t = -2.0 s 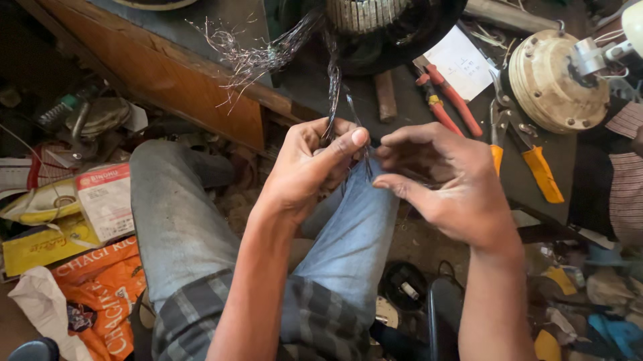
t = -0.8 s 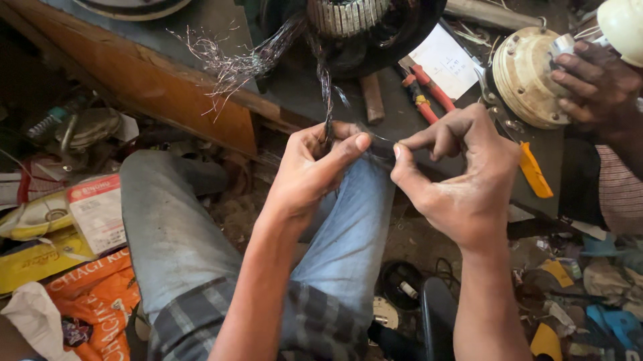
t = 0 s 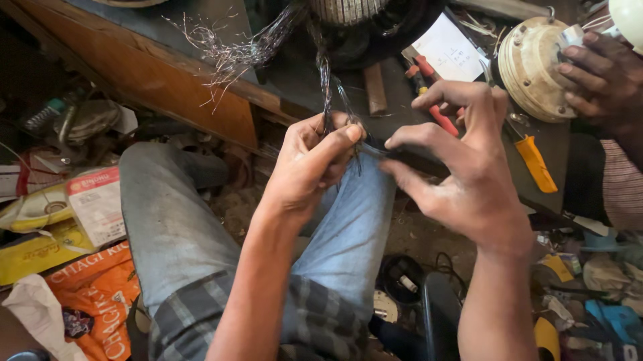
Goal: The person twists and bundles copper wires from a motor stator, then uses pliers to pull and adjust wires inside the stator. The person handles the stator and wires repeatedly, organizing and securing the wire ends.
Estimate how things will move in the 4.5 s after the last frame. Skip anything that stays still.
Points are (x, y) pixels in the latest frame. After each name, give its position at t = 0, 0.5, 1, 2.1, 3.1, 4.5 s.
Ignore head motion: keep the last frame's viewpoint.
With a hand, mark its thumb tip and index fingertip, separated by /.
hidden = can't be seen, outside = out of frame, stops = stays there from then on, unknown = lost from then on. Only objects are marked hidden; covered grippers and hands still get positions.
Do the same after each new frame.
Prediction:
right hand: (386, 172)/(399, 146) (427, 141)/(437, 126) (416, 107)/(429, 110) (422, 80)/(443, 92) (389, 152)/(420, 134) (396, 142)/(423, 133)

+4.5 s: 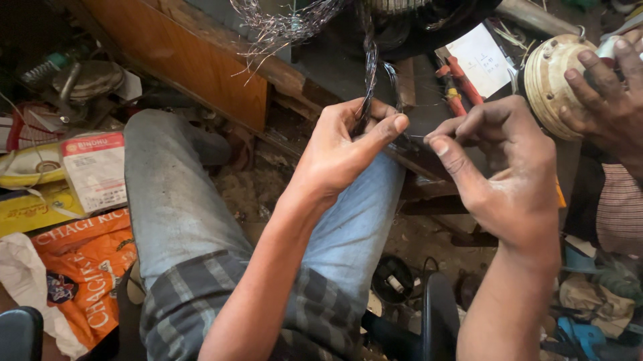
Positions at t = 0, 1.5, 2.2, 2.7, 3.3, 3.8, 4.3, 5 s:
right hand: (438, 139)/(469, 134) (410, 164)/(442, 131) (421, 165)/(445, 123) (462, 103)/(469, 99) (412, 141)/(431, 128) (439, 124)/(467, 122) (410, 174)/(422, 155) (423, 154)/(446, 140)

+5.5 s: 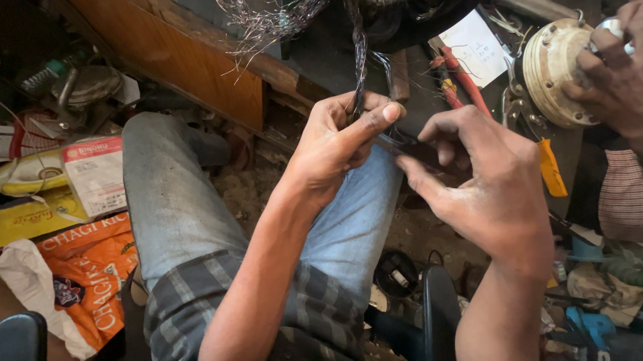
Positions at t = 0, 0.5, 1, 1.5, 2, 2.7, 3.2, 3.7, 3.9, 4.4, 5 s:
twisted dark copper wire bundle: (360, 66) (361, 66) (360, 65) (360, 64) (365, 62) (359, 56) (362, 81) (369, 79) (367, 81) stops
left hand: (393, 109)/(394, 114) (393, 109)/(392, 116) (393, 110)/(392, 117) (393, 111)/(393, 117) (388, 105)/(399, 113) (359, 90)/(381, 99) (345, 115)/(373, 109) (365, 134)/(379, 122) (363, 140)/(373, 127) (354, 141)/(367, 129) (356, 145)/(352, 112)
right hand: (405, 160)/(431, 134) (400, 166)/(424, 131) (414, 151)/(435, 125) (405, 155)/(434, 127) (414, 143)/(419, 120) (459, 100)/(459, 86) (453, 105)/(449, 88) (382, 134)/(394, 125) (380, 139)/(393, 122) (478, 102)/(483, 89) (374, 129)/(401, 123)

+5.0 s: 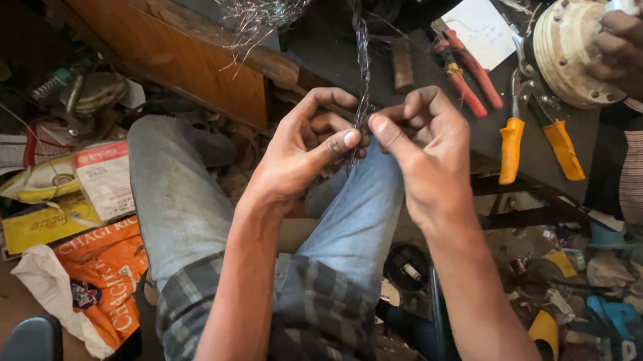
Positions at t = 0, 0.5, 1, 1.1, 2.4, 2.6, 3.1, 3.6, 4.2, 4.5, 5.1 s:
left hand: (357, 136)/(352, 103) (355, 133)/(351, 107) (356, 131)/(350, 107) (354, 134)/(350, 106) (359, 130)/(365, 105) (356, 130)/(360, 106) (351, 127)/(357, 105) (359, 134)/(362, 108) (366, 135)/(356, 110) (360, 131)/(357, 114) (349, 125)/(357, 123)
right hand: (376, 119)/(402, 112) (397, 111)/(427, 111) (373, 116)/(374, 92) (389, 104)/(384, 86) (368, 117)/(384, 106) (389, 112)/(417, 103) (476, 34)/(475, 16) (371, 122)/(383, 121) (371, 100)/(377, 91) (398, 92)/(399, 89) (475, 85)/(488, 83)

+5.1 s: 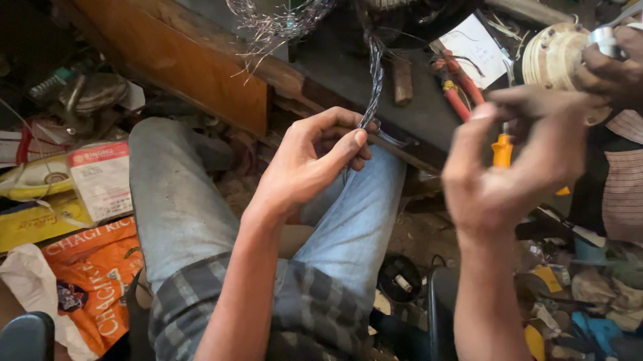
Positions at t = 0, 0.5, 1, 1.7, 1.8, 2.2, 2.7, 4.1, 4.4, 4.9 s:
left hand: (364, 134)/(370, 132) (368, 140)/(369, 135) (368, 137)/(374, 135) (369, 140)/(375, 137) (368, 140)/(374, 135) (371, 146)/(369, 130) (368, 153)/(377, 133) (378, 124)/(371, 121) (367, 128)/(365, 132) (336, 120)/(339, 125)
right hand: (482, 102)/(494, 101) (377, 64)/(389, 73) (436, 84)/(430, 73) (479, 84)/(495, 75) (453, 114)/(469, 104) (393, 131)/(372, 108) (418, 109)/(401, 94) (423, 98)/(433, 86) (414, 94)/(428, 83) (425, 55)/(453, 53)

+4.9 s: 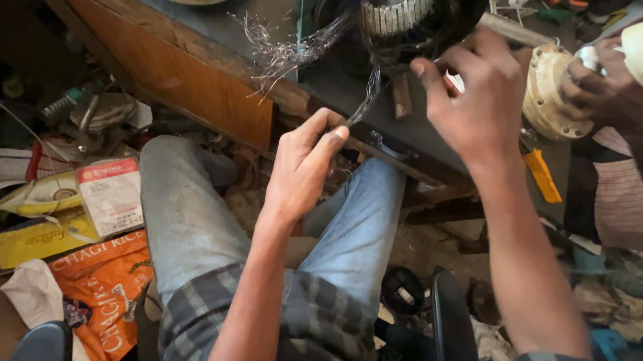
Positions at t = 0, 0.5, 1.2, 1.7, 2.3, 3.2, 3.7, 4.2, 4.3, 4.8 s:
twisted dark copper wire bundle: (369, 97) (354, 93) (356, 96) (359, 98) (364, 92) (357, 93) (359, 94) (357, 94) (362, 97) (361, 113)
left hand: (341, 131)/(342, 136) (320, 124)/(322, 130) (324, 127)/(323, 137) (325, 131)/(323, 139) (335, 122)/(326, 135) (326, 121)/(317, 136) (334, 126)/(324, 142) (327, 123)/(317, 138) (330, 129)/(321, 141) (354, 143)/(345, 139)
right hand: (422, 71)/(448, 69) (400, 71)/(397, 52) (381, 100)/(381, 94) (378, 127)/(397, 114) (427, 96)/(434, 66) (412, 130)/(418, 124) (477, 114)/(488, 108) (400, 102)/(403, 95) (415, 100)/(417, 101) (400, 109)/(369, 97)

